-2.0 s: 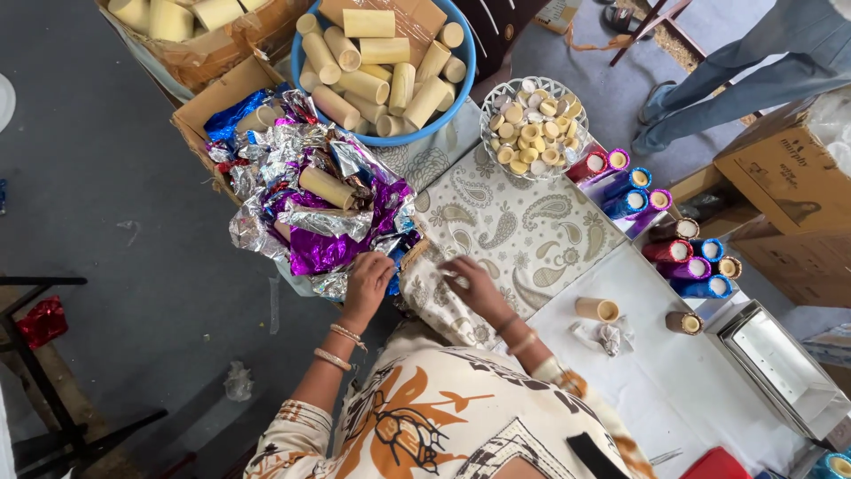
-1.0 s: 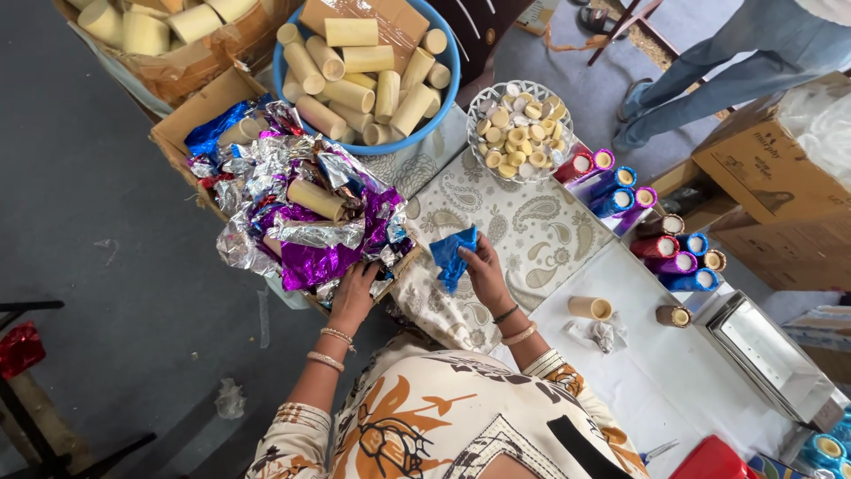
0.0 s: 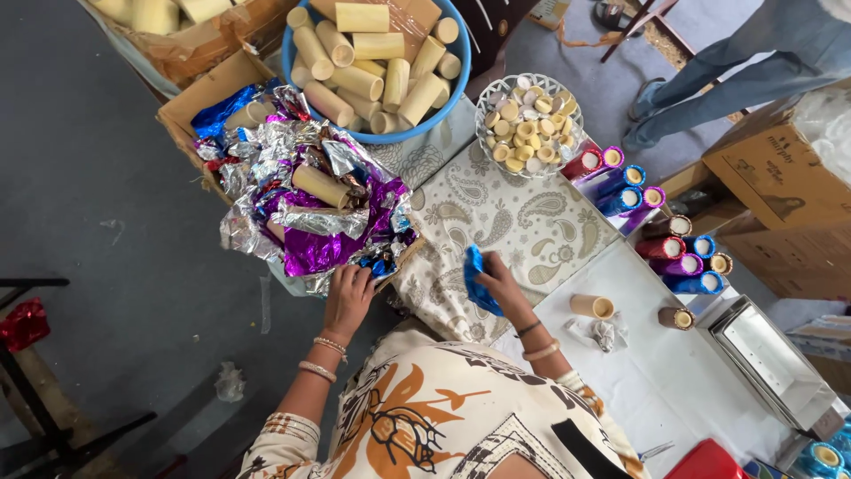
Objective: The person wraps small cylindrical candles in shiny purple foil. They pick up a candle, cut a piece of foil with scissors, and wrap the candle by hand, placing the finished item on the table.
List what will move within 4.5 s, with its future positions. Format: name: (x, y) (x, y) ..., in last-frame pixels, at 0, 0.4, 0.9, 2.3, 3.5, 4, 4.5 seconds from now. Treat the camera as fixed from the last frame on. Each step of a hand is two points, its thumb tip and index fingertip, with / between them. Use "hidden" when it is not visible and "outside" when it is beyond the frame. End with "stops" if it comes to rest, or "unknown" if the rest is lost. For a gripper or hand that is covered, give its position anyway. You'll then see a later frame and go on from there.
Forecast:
left hand: (374, 282)/(368, 272) (390, 313)/(388, 306) (382, 294)/(386, 284) (407, 275)/(402, 272) (445, 280)/(429, 258) (438, 277)/(433, 259) (427, 284)/(420, 271)
right hand: (478, 277)/(478, 262) (391, 275)/(382, 270) (405, 284)/(390, 271) (420, 303)/(422, 294) (466, 320)/(458, 309) (478, 313)/(473, 303) (437, 268)/(423, 245)

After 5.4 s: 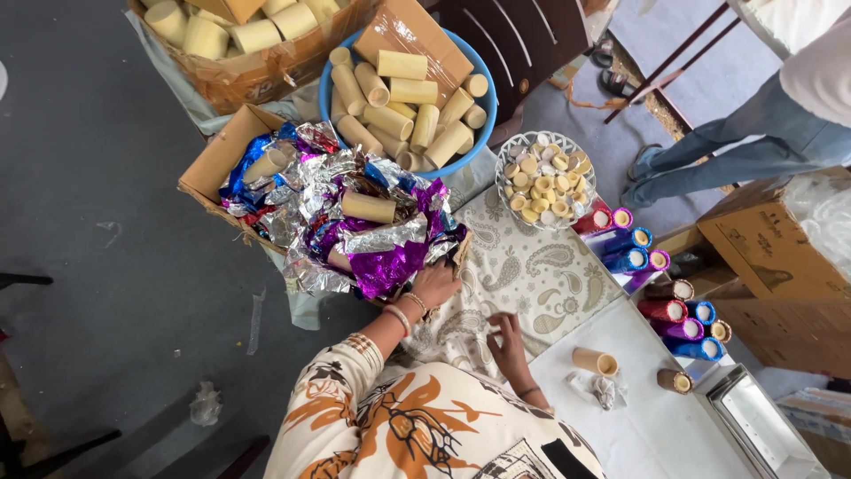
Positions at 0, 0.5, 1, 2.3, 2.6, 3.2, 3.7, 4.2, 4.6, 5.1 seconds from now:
purple foil sheet: (386, 267) (389, 262) (376, 269) (529, 358) (556, 371) (597, 373) (614, 384) (590, 379) (586, 379) (566, 376)
left hand: (456, 281)/(441, 289) (403, 267)/(411, 266) (347, 237)/(339, 216) (553, 332)/(557, 326) (556, 331)/(563, 324) (588, 332)/(594, 309) (582, 333)/(581, 325) (561, 329)/(558, 325) (558, 324)/(555, 324) (539, 316)/(531, 314)
right hand: (490, 335)/(488, 317) (519, 370)/(521, 355) (520, 369)/(521, 354) (534, 351)/(545, 336) (573, 362)/(563, 358) (595, 379)/(588, 372) (655, 412)/(628, 384) (601, 407)/(615, 395) (615, 403)/(614, 396) (604, 404)/(601, 400)

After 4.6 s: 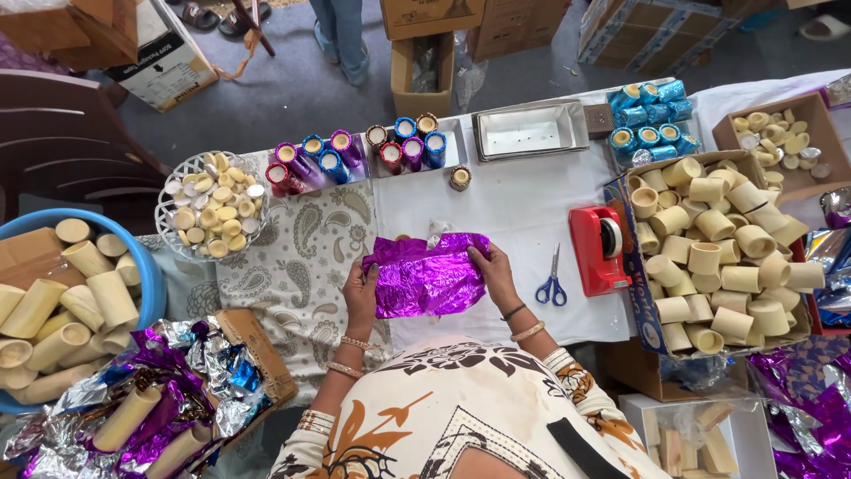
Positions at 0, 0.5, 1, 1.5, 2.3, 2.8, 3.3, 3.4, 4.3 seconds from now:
purple foil sheet: (427, 277) (422, 286) (439, 296) (430, 277) (426, 276) (427, 274) (429, 265) stops
left hand: (376, 266)/(377, 266) (368, 271)/(363, 277) (420, 297)/(390, 258) (406, 261)/(406, 263) (416, 277)/(417, 270) (404, 275)/(406, 271) (398, 267)/(407, 268) (417, 285)/(418, 277) (410, 272)/(396, 253)
right hand: (469, 249)/(465, 243) (471, 253)/(466, 254) (454, 246)/(452, 252) (441, 259)/(439, 252) (437, 261)/(436, 262) (452, 252)/(445, 245) (449, 249)/(440, 250) (453, 246)/(447, 247) (466, 256)/(464, 251)

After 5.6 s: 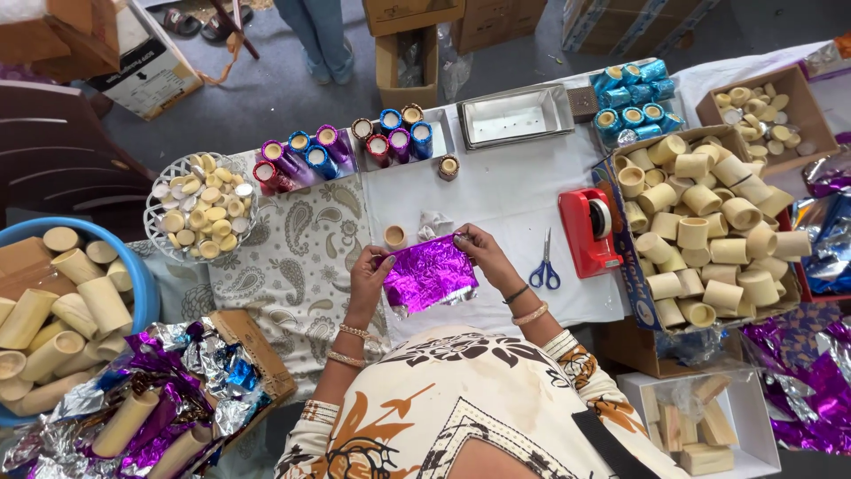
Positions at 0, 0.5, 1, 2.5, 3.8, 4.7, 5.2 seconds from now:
purple foil sheet: (428, 274) (435, 274) (439, 282) (404, 302) (375, 302) (365, 328) (360, 327)
blue-handled scissors: (545, 265) (545, 265) (545, 265) (549, 258) (514, 265) (474, 324) (473, 326)
left hand: (392, 259)/(389, 256) (416, 276)/(403, 240) (436, 270)/(428, 244) (413, 280)/(408, 274) (384, 273)/(383, 266) (382, 302)/(385, 291) (380, 298)/(386, 291)
right hand: (455, 240)/(454, 243) (455, 271)/(463, 238) (448, 282)/(456, 249) (538, 264)/(546, 254) (511, 280)/(518, 256) (489, 337)/(463, 318) (490, 343)/(464, 322)

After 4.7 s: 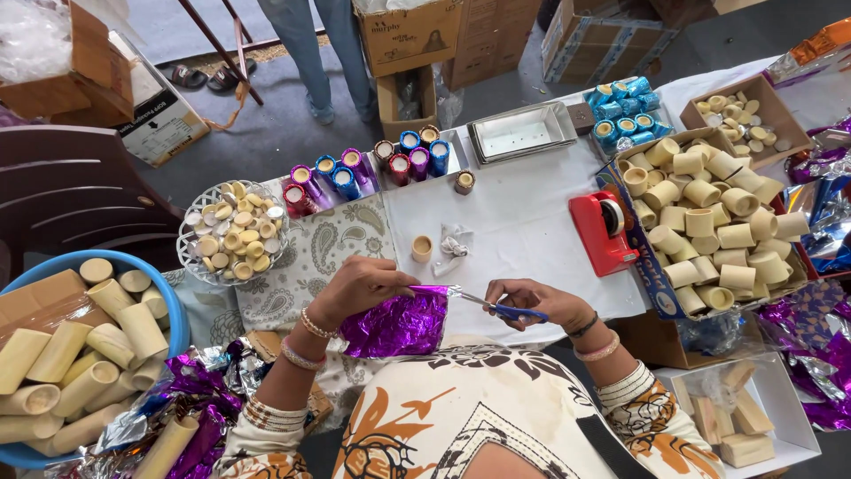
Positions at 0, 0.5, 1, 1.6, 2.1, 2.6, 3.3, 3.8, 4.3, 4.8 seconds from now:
purple foil sheet: (396, 322) (392, 321) (394, 312) (391, 314) (392, 316) (395, 318) (401, 324) (406, 326) (412, 324) (415, 324)
left hand: (411, 296)/(413, 286) (409, 292)/(414, 285) (409, 283)/(413, 276) (407, 289)/(412, 280) (411, 291)/(417, 283) (411, 292)/(419, 284) (420, 299)/(420, 292) (427, 301)/(426, 293) stops
right hand: (519, 321)/(490, 309) (520, 328)/(491, 313) (521, 315)/(491, 309) (517, 307)/(486, 307) (517, 320)/(487, 313) (511, 325)/(483, 314) (508, 323)/(480, 314) (510, 329)/(482, 317) (505, 332)/(483, 316) (508, 336)/(486, 314)

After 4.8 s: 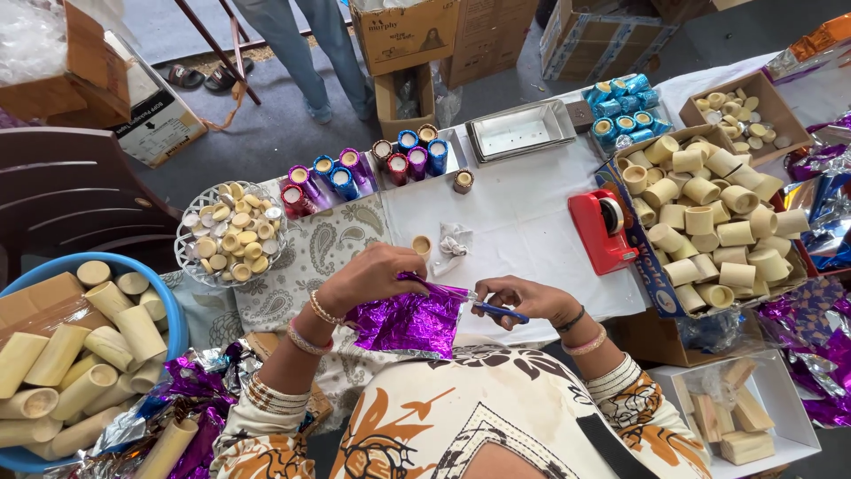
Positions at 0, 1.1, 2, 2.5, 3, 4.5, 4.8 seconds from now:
purple foil sheet: (410, 321) (418, 312) (433, 312) (433, 315) (433, 315) (441, 298) (427, 286)
blue-handled scissors: (485, 307) (487, 301) (489, 304) (489, 304) (488, 304) (490, 259) (517, 268)
left hand: (424, 293)/(419, 278) (427, 290)/(439, 261) (437, 288)/(451, 255) (436, 293)/(456, 247) (426, 281)/(434, 224) (430, 271)/(437, 229) (406, 264)/(408, 254)
right hand: (503, 331)/(481, 309) (494, 320)/(481, 308) (494, 323)/(469, 304) (493, 317)/(479, 304) (494, 320)/(473, 307) (502, 289)/(479, 271) (504, 277)/(519, 266)

